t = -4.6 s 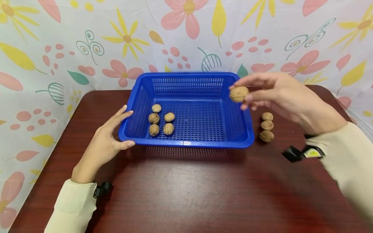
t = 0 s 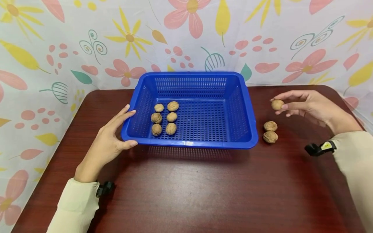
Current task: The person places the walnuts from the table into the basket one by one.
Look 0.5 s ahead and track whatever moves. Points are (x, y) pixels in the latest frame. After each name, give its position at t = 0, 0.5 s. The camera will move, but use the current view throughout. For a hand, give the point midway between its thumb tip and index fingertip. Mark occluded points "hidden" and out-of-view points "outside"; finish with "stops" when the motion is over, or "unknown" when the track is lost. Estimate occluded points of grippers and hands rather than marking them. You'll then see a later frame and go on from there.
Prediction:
walnut: (277, 105) (245, 80)
right hand: (285, 103) (251, 78)

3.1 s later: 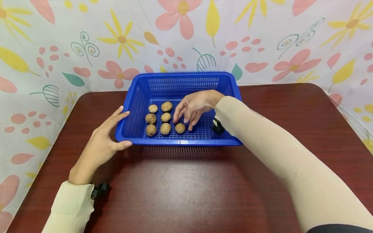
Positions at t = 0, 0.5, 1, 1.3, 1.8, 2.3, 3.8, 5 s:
walnut: (262, 122) (262, 122) (262, 122) (262, 122) (260, 123) (260, 123) (182, 81) (179, 115)
right hand: (186, 121) (231, 97) (278, 114) (275, 119) (268, 123) (267, 123) (188, 78) (184, 114)

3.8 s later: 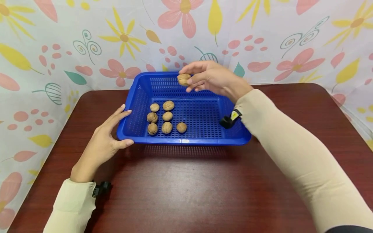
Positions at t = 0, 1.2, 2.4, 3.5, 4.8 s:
walnut: (184, 80) (181, 114) stops
walnut: (264, 133) (264, 133) (264, 133) (262, 135) (182, 82)
right hand: (190, 77) (186, 113) (250, 95) (267, 133) (188, 78)

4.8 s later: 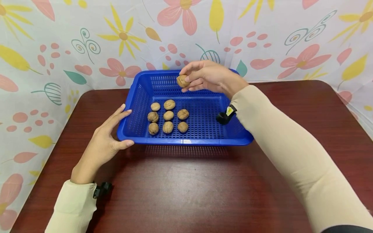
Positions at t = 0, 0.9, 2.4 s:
walnut: (183, 81) (183, 97) (185, 101)
right hand: (189, 77) (187, 94) (189, 100)

